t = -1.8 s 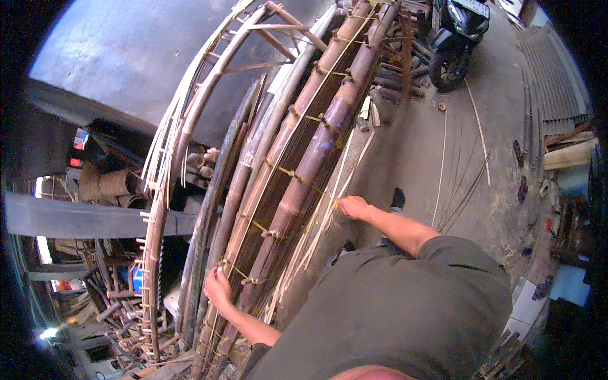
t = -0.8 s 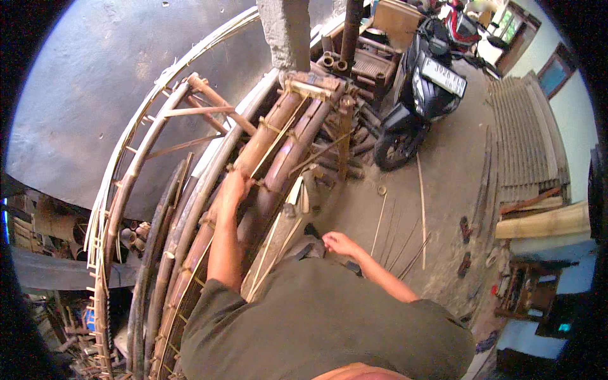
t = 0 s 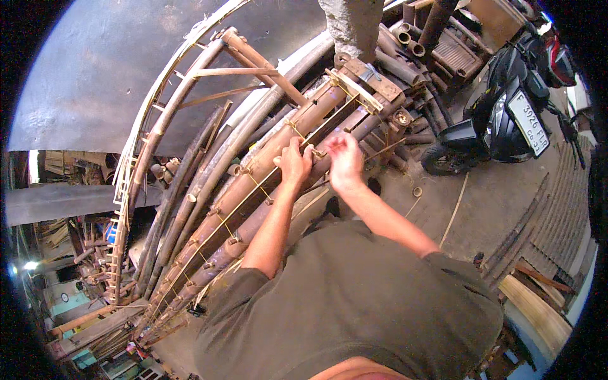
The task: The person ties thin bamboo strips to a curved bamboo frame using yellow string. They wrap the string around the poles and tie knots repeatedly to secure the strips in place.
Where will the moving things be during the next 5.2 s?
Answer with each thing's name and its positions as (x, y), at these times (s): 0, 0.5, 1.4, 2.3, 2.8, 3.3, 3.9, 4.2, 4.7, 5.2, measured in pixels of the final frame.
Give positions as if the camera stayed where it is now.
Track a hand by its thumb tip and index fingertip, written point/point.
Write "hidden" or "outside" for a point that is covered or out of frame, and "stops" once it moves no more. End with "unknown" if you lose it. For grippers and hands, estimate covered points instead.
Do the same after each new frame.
thin bamboo strip: (243, 201) (247, 205) (258, 188) (268, 177) (263, 179) (225, 221) (226, 221) (217, 226) (217, 226) (212, 232)
yellow string: (348, 93) (348, 93) (362, 101) (366, 102) (355, 93) (347, 100) stops
yellow string: (306, 141) (279, 148) (305, 138) stops
yellow string: (257, 184) (257, 184) (257, 184) (257, 184) (257, 184) (265, 182) (264, 199) (260, 194) (260, 187) (254, 193)
left hand: (307, 147)/(300, 140) (304, 144)/(304, 143) (349, 104)/(346, 103) (338, 85)/(340, 87) (230, 86)/(232, 86) (262, 185)/(260, 183) (261, 184)/(263, 182) (235, 150)/(242, 151) (156, 155)/(155, 152) (237, 216)/(233, 208)
right hand: (341, 139)/(334, 143) (275, 134)/(288, 139) (402, 121)/(395, 119) (374, 149)/(380, 152) (409, 140)/(397, 136) (283, 190)/(276, 191) (259, 226)/(272, 228) (286, 221)/(290, 224) (380, 234)/(376, 230) (247, 228)/(242, 228)

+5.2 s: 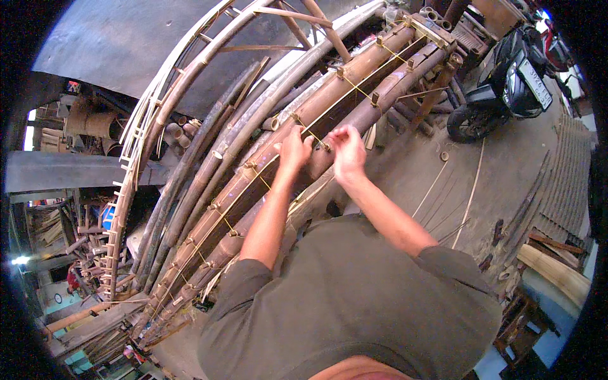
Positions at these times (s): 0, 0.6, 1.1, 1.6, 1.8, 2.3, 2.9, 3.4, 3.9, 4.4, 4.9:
thin bamboo strip: (264, 168) (262, 172) (280, 151) (229, 208) (234, 200) (231, 207) (231, 207) (218, 223) (213, 219) (217, 221) (220, 216)
yellow string: (313, 136) (317, 143) (306, 134) (263, 181) stops
yellow string: (262, 179) (262, 179) (259, 181) (255, 183) (256, 169) (266, 184) (226, 220) stops
yellow string: (225, 219) (225, 219) (225, 219) (225, 219) (225, 219) (225, 219) (220, 212) (216, 206) (225, 203) (243, 214) (242, 218)
left hand: (309, 137)/(302, 130) (299, 133)/(299, 132) (279, 100)/(275, 99) (263, 172)/(258, 167) (262, 171)/(261, 166) (242, 156)/(248, 156) (215, 195)/(216, 193) (226, 209)/(228, 205) (238, 200)/(240, 197) stops
right hand: (341, 132)/(330, 137) (320, 182)/(326, 180) (318, 198)/(319, 192) (222, 196)/(224, 197) (229, 157)/(246, 154) (278, 230)/(289, 227) (255, 236)/(253, 241) (200, 202)/(212, 196) (190, 178)/(203, 180) (264, 234)/(273, 240) (260, 255)/(268, 253)

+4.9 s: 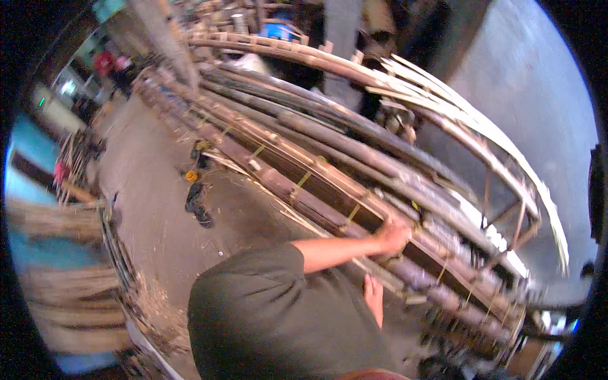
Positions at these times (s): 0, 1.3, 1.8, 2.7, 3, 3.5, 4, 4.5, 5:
thin bamboo strip: (371, 209) (309, 174) (333, 180) (324, 186) (345, 195) (345, 195) (344, 190) (351, 190) (351, 190)
yellow string: (396, 249) (355, 213) (361, 214) (344, 190) (347, 216) (351, 209) stops
yellow string: (352, 214) (352, 214) (352, 214) (352, 214) (352, 214) (352, 214) (326, 165) (310, 185) (312, 172)
left hand: (402, 235)/(404, 232) (361, 193)/(357, 189) (357, 209)/(366, 205) (353, 197)/(353, 198) (373, 185)/(372, 190) (352, 152)/(353, 151) (311, 172)/(316, 166) (309, 168)/(311, 169) (333, 133)/(333, 135)
right hand: (367, 278)/(365, 281) (345, 252)/(337, 247) (359, 232)/(351, 227) (343, 202)/(339, 216) (313, 229)/(311, 241) (289, 224)/(297, 221) (282, 135)/(289, 142) (261, 201)/(267, 209) (263, 197)/(268, 206)

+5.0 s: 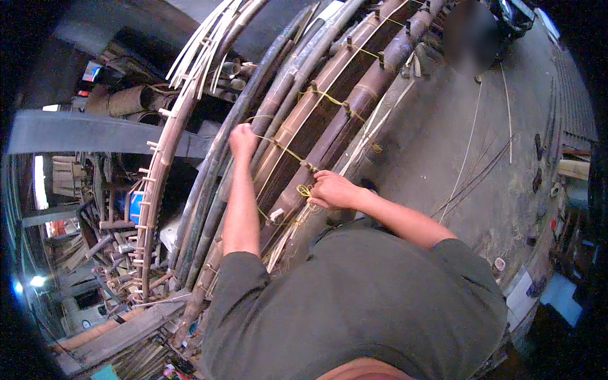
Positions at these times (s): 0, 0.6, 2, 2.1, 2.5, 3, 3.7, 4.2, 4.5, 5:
thin bamboo strip: (306, 120) (306, 120) (306, 120) (306, 120) (306, 120) (306, 120) (306, 120) (306, 120) (306, 120) (264, 190)
yellow string: (288, 152) (262, 208) stops
yellow string: (261, 208) (261, 208) (253, 192) (255, 195) (264, 205) (278, 193) (280, 172) (249, 220) (230, 254) (237, 247)
left hand: (247, 123)/(250, 124) (250, 202)/(246, 195) (228, 160)/(230, 160) (224, 157)/(226, 156) (229, 168)/(229, 163) (243, 199)/(244, 199) (278, 224)/(262, 219) (266, 233)/(265, 227) (212, 261)/(212, 254) (239, 238)/(237, 234)
right hand: (314, 200)/(324, 196) (299, 210)/(291, 213) (277, 243)/(289, 238) (277, 241)/(290, 237) (286, 243)/(296, 239) (312, 223)/(322, 215) (312, 218)/(314, 209) (318, 226)/(316, 219) (267, 289)/(270, 283) (268, 242)/(261, 247)

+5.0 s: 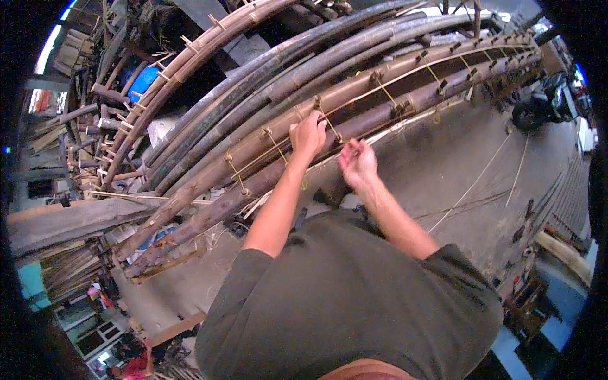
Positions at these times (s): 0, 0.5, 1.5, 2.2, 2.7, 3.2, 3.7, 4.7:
thin bamboo strip: (391, 82) (383, 87) (337, 108) (338, 109) (342, 106) (342, 106) (333, 112) (386, 71)
yellow string: (330, 123) (304, 113) (277, 151) (281, 156) (279, 152) (275, 149) (275, 149) hidden
yellow string: (277, 147) (277, 147) (277, 147) (277, 147) (256, 159) (236, 172) (244, 186) (275, 142)
left hand: (324, 120)/(320, 116) (322, 116)/(320, 116) (268, 135)/(267, 131) (274, 144)/(275, 146) (262, 106)/(258, 107) (246, 176)/(245, 173) (240, 174)/(243, 174) (256, 105)/(254, 101)
right hand: (361, 136)/(350, 139) (300, 92)/(312, 100) (299, 180)/(292, 181) (276, 193)/(291, 194) (306, 179)/(302, 185) (235, 177)/(233, 186) (221, 173)/(230, 183) (341, 227)/(347, 228)

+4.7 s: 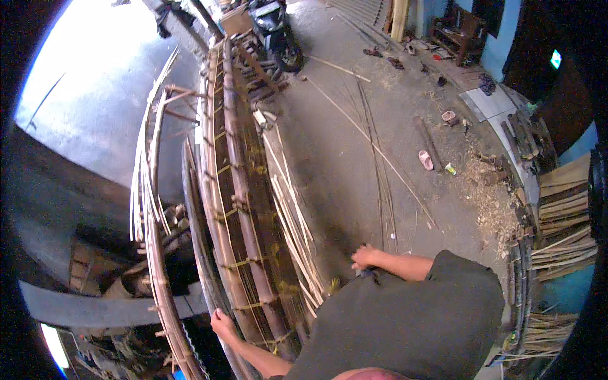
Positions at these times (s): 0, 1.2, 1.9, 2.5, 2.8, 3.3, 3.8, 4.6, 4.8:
thin bamboo strip: (377, 149) (377, 149) (377, 149) (367, 130) (355, 94) (298, 20) (228, 111) (218, 93) (218, 91)
left hand: (221, 306)/(220, 307) (316, 144)/(315, 146) (332, 139)/(325, 138) (337, 130)/(331, 128) (339, 128)/(331, 131) (301, 60)/(296, 61) (225, 129)/(231, 137) (214, 78)/(210, 81) (218, 64)/(215, 65)
right hand: (352, 267)/(358, 260) (377, 181)/(378, 187) (371, 134)/(372, 136) (381, 137)/(382, 138) (367, 96)/(369, 98) (295, 21)/(292, 22) (229, 98)/(230, 102) (266, 67)/(267, 70) (265, 55)/(266, 58)

